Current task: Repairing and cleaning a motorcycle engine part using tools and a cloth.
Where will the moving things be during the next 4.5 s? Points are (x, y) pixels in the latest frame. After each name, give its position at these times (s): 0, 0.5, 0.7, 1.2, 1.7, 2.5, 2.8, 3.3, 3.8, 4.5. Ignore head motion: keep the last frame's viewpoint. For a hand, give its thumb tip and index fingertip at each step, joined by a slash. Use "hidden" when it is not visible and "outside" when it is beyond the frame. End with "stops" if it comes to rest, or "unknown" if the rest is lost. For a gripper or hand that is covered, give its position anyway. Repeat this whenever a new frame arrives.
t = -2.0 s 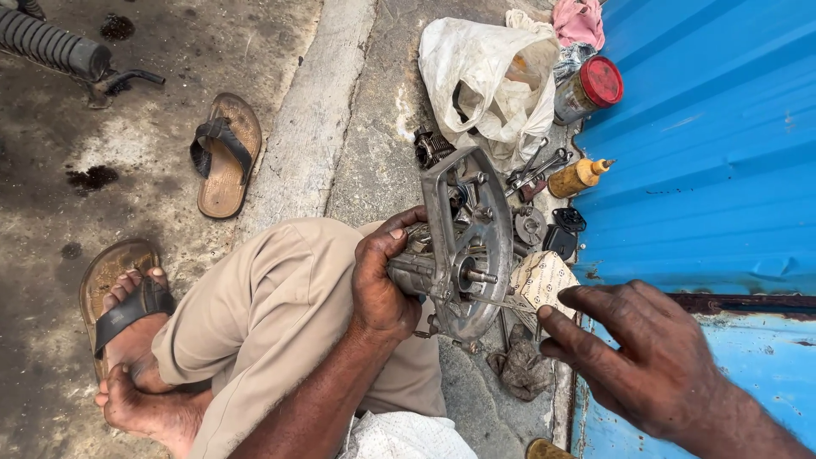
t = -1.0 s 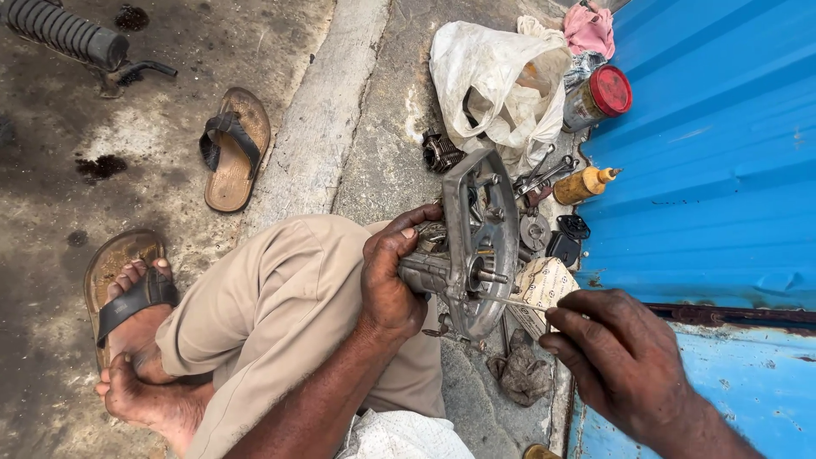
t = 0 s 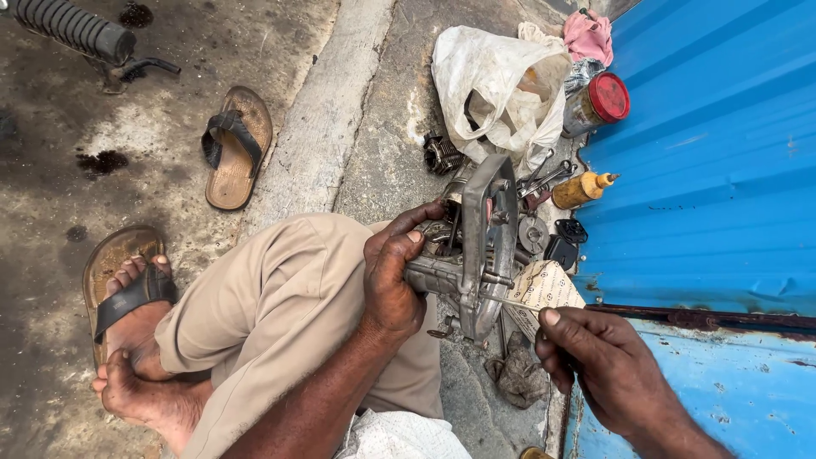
thin steel Allen key: (516, 303) (516, 303) (517, 302) (520, 310) (517, 307) (512, 306) (516, 314) (519, 321) (516, 314) (508, 323)
left hand: (412, 239)/(442, 211) (416, 239)/(443, 215) (416, 240)/(443, 213) (413, 239)/(442, 213) (411, 241)/(441, 208) (409, 240)/(441, 213) (416, 245)/(444, 211) (423, 253)/(451, 213) (414, 247)/(446, 213) (411, 242)/(447, 218)
right hand: (557, 326)/(552, 343) (530, 337)/(540, 308) (543, 311)/(550, 310) (560, 308)/(555, 304) (555, 322)/(550, 314) (535, 328)/(550, 320) (542, 337)/(546, 316) (545, 318)/(543, 308) (543, 335)/(540, 341) (528, 345)/(544, 313)

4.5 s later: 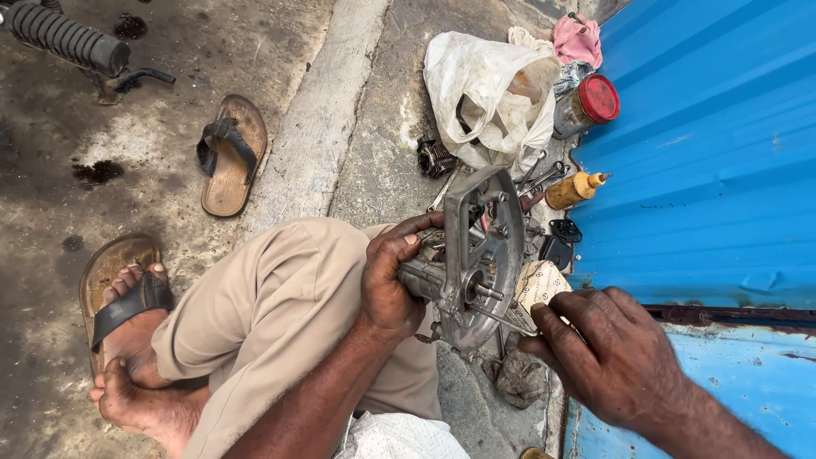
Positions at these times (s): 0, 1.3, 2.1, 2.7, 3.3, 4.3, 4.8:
grey metal engine crankcase with piston: (471, 263) (478, 271) (483, 267) (480, 259) (481, 261) (436, 220) (442, 218)
left hand: (409, 243)/(444, 220) (418, 256)/(447, 218) (425, 250)/(455, 223) (421, 244)/(450, 222) (423, 239)/(451, 231) (378, 210)/(419, 204) (389, 208)/(414, 212)
right hand: (524, 344)/(539, 311) (529, 337)/(533, 337) (531, 337)/(545, 305) (525, 355)/(533, 308) (541, 342)/(543, 307) (482, 321)/(481, 325) (531, 304)/(525, 300)

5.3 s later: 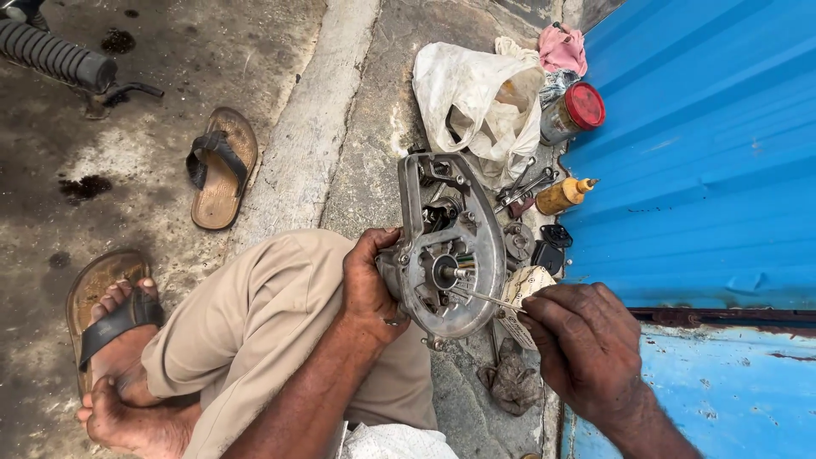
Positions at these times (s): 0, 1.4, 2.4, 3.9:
grey metal engine crankcase with piston: (446, 249) (451, 258) (455, 264) (459, 275)
thin steel Allen key: (492, 300) (482, 306) (496, 319) (497, 328)
left hand: (389, 229)/(423, 227) (395, 250)/(423, 225) (393, 256)/(423, 222) (392, 262)/(427, 227)
right hand: (523, 314)/(534, 300) (514, 315)/(505, 310) (528, 331)/(538, 312) (527, 342)/(538, 309)

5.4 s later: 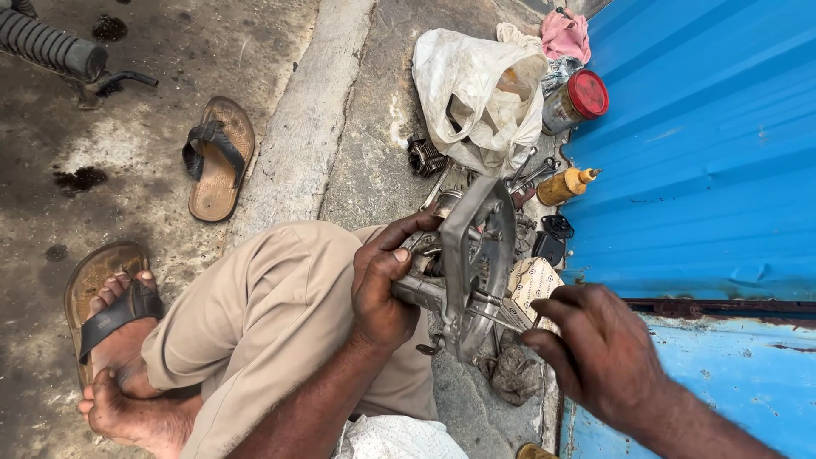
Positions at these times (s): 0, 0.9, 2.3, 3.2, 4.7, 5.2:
grey metal engine crankcase with piston: (465, 270) (472, 275) (475, 276) (473, 280) (494, 305) (483, 291)
thin steel Allen key: (502, 321) (502, 324) (509, 326) (511, 332) hidden (522, 338)
left hand: (398, 256)/(432, 220) (406, 259)/(442, 227) (417, 269)/(447, 230) (412, 264)/(445, 232) (433, 297)/(462, 240) (423, 284)/(455, 236)
right hand: (530, 330)/(541, 308) (517, 367)/(523, 321) (536, 348)/(533, 326) (532, 346)/(541, 344) (531, 345)/(536, 354) (543, 336)/(541, 344)

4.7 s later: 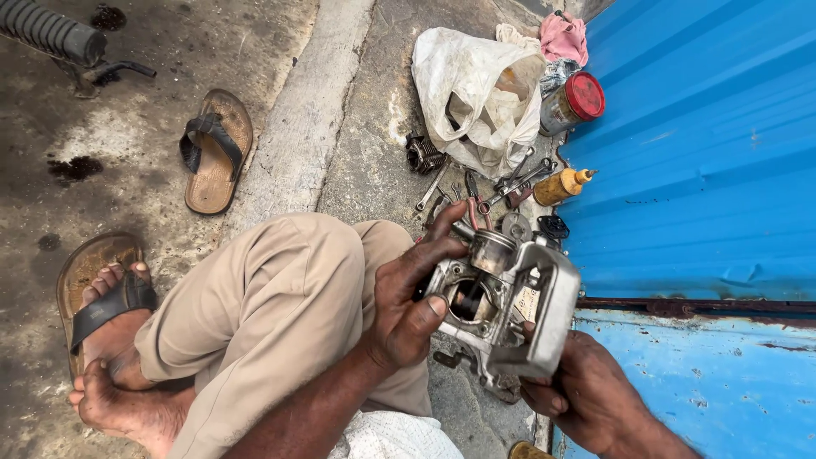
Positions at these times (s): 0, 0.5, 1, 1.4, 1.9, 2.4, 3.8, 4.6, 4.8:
grey metal engine crankcase with piston: (497, 306) (486, 292) (482, 285) (471, 272) (466, 257) (476, 267) (478, 281) stops
thin steel Allen key: hidden (522, 340) (507, 342) (501, 317) (508, 309) (525, 347) (487, 326) (486, 339) (495, 333)
left hand: (437, 296)/(466, 241) (427, 283)/(458, 237) (419, 257)/(454, 239) (407, 263)/(438, 227) (404, 244)/(435, 227) (416, 244)/(456, 237) (420, 251)/(462, 245) stops
right hand: (532, 347)/(536, 357) (543, 338)/(541, 347) (531, 354)/(541, 327) (514, 327)/(521, 341) (513, 328)/(516, 315) (511, 333)/(515, 322) (500, 348)/(490, 331) (502, 355)/(501, 328) (519, 352)/(513, 321)

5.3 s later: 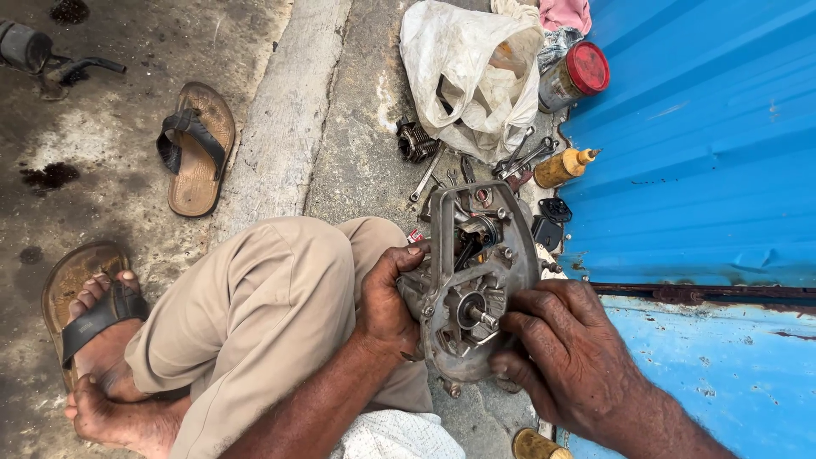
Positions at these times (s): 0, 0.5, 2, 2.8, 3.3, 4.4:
grey metal engine crankcase with piston: (472, 283) (472, 285) (471, 271) (459, 259) (465, 199) (358, 214)
thin steel Allen key: (487, 338) (490, 328) (553, 341) (506, 345) (548, 301) (399, 218)
left hand: (411, 251)/(447, 246) (411, 249)/(445, 241) (410, 241)/(438, 238) (402, 238)/(434, 237) (400, 188)/(432, 188) (343, 218)/(343, 205)
right hand: (498, 363)/(503, 321) (488, 384)/(489, 322) (527, 341)/(532, 315) (499, 331)/(495, 322) (526, 286)/(530, 273) (403, 218)/(405, 219)

